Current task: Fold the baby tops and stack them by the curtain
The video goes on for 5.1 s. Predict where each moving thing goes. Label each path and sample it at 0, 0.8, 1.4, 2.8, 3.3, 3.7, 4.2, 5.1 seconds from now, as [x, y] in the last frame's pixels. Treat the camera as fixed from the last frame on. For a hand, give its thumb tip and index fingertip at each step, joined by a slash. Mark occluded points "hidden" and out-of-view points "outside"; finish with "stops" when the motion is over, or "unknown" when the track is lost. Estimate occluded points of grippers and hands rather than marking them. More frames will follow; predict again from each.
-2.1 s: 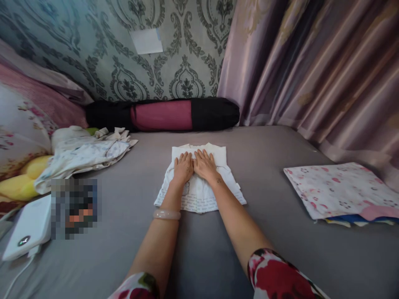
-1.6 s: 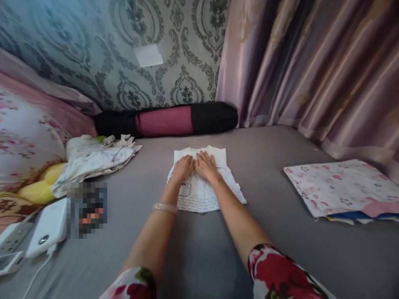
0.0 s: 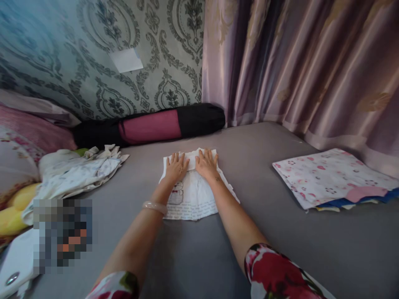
left hand: [187, 161]/[182, 154] [184, 164]/[179, 158] [166, 178]/[162, 174] [183, 160]/[178, 155] [179, 161]/[173, 157] [178, 163]/[173, 158] unknown
right hand: [197, 157]/[200, 151] [189, 163]/[190, 156] unknown

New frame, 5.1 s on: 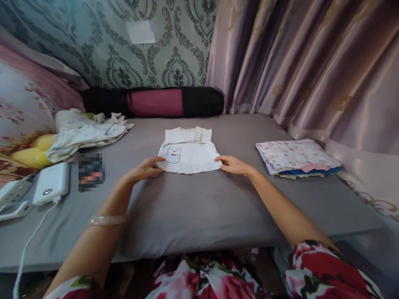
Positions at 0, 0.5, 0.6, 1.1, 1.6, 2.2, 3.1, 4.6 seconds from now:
white baby top with bear print: [189, 152] [188, 150] [188, 150] [188, 138] stops
left hand: [163, 171]/[167, 161] [159, 163]/[164, 160] [160, 161]/[166, 159] [165, 137]/[168, 136] [168, 128]/[170, 129] [166, 136]/[163, 138] [165, 143]/[165, 143] [174, 135]/[173, 132]
right hand: [221, 167]/[213, 161] [216, 162]/[209, 159] [214, 161]/[207, 160] [208, 137]/[204, 135] [208, 127]/[206, 126] [217, 132]/[216, 138] [215, 141]/[213, 141] [203, 134]/[201, 130]

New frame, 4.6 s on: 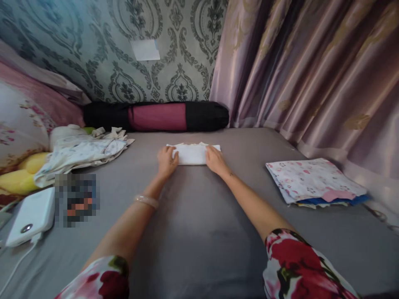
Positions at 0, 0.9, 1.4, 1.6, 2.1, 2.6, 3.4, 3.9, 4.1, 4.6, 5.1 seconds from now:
left hand: [176, 153]/[175, 149] [191, 153]/[189, 148] [188, 152]/[181, 147] [184, 152]/[181, 147] [182, 152]/[175, 149] [181, 152]/[173, 148] [182, 152]/[174, 148] [186, 155]/[182, 149] [186, 155]/[182, 149] [185, 155]/[183, 149] [177, 148]/[176, 146]
right hand: [208, 153]/[206, 148] [193, 153]/[192, 147] [194, 152]/[199, 146] [198, 153]/[199, 147] [202, 151]/[209, 145] [207, 150]/[210, 146] [208, 151]/[215, 147] [198, 152]/[202, 147] [198, 152]/[203, 147] [190, 153]/[190, 147] [182, 151]/[184, 145]

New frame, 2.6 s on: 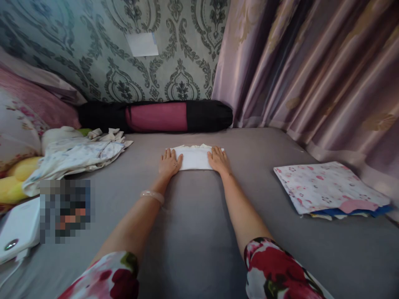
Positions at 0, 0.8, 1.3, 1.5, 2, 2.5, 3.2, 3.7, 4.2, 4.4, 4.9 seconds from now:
left hand: [181, 156]/[173, 150] [183, 156]/[174, 150] [187, 158]/[182, 152] [186, 158]/[182, 152] [186, 158]/[183, 152] [177, 152]/[176, 149] [150, 151]/[160, 150] [150, 152]/[160, 149] [172, 152]/[174, 148] [184, 157]/[185, 150] [186, 157]/[185, 151]
right hand: [209, 153]/[212, 148] [211, 154]/[217, 149] [199, 155]/[204, 149] [200, 155]/[204, 149] [191, 156]/[191, 150] [183, 155]/[185, 147] [167, 156]/[170, 149] [163, 157]/[164, 151] [180, 152]/[181, 145] [187, 156]/[186, 150] [192, 154]/[192, 147]

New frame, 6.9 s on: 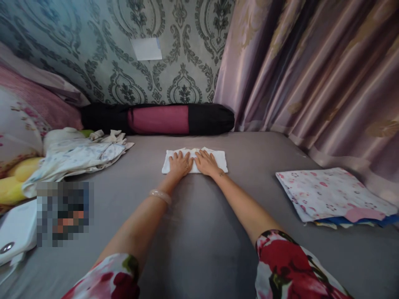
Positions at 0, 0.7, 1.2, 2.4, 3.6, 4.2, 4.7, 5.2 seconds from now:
white baby top with bear print: [195, 161] [195, 161] [195, 161] [198, 175] [197, 202] stops
left hand: [191, 159]/[188, 153] [183, 157]/[180, 151] [178, 152]/[179, 150] [167, 164]/[170, 160] [194, 192]/[196, 180] [195, 191]/[191, 179] [190, 189]/[183, 177] [182, 192]/[180, 178]
right hand: [195, 158]/[196, 153] [207, 157]/[207, 151] [212, 152]/[210, 149] [229, 162]/[223, 157] [200, 193]/[196, 179] [199, 191]/[201, 178] [206, 189]/[210, 178] [217, 190]/[217, 178]

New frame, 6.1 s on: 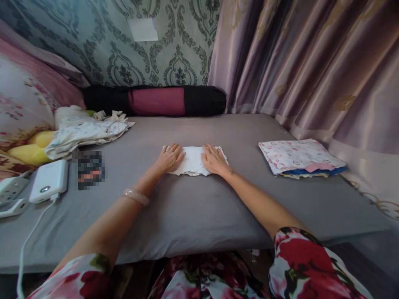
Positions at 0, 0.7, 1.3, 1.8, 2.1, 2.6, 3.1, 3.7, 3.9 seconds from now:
left hand: [184, 154]/[183, 148] [189, 155]/[187, 148] [191, 158]/[190, 150] [187, 158]/[186, 150] [171, 156]/[170, 149] [160, 154]/[160, 150] [160, 154]/[162, 153] [154, 153]/[158, 153] [156, 153]/[160, 153]
right hand: [203, 155]/[204, 147] [199, 155]/[200, 147] [196, 156]/[198, 148] [191, 157]/[192, 148] [186, 155]/[188, 146] [179, 155]/[183, 146] [173, 157]/[177, 148] [161, 159]/[163, 149] [161, 158]/[164, 149]

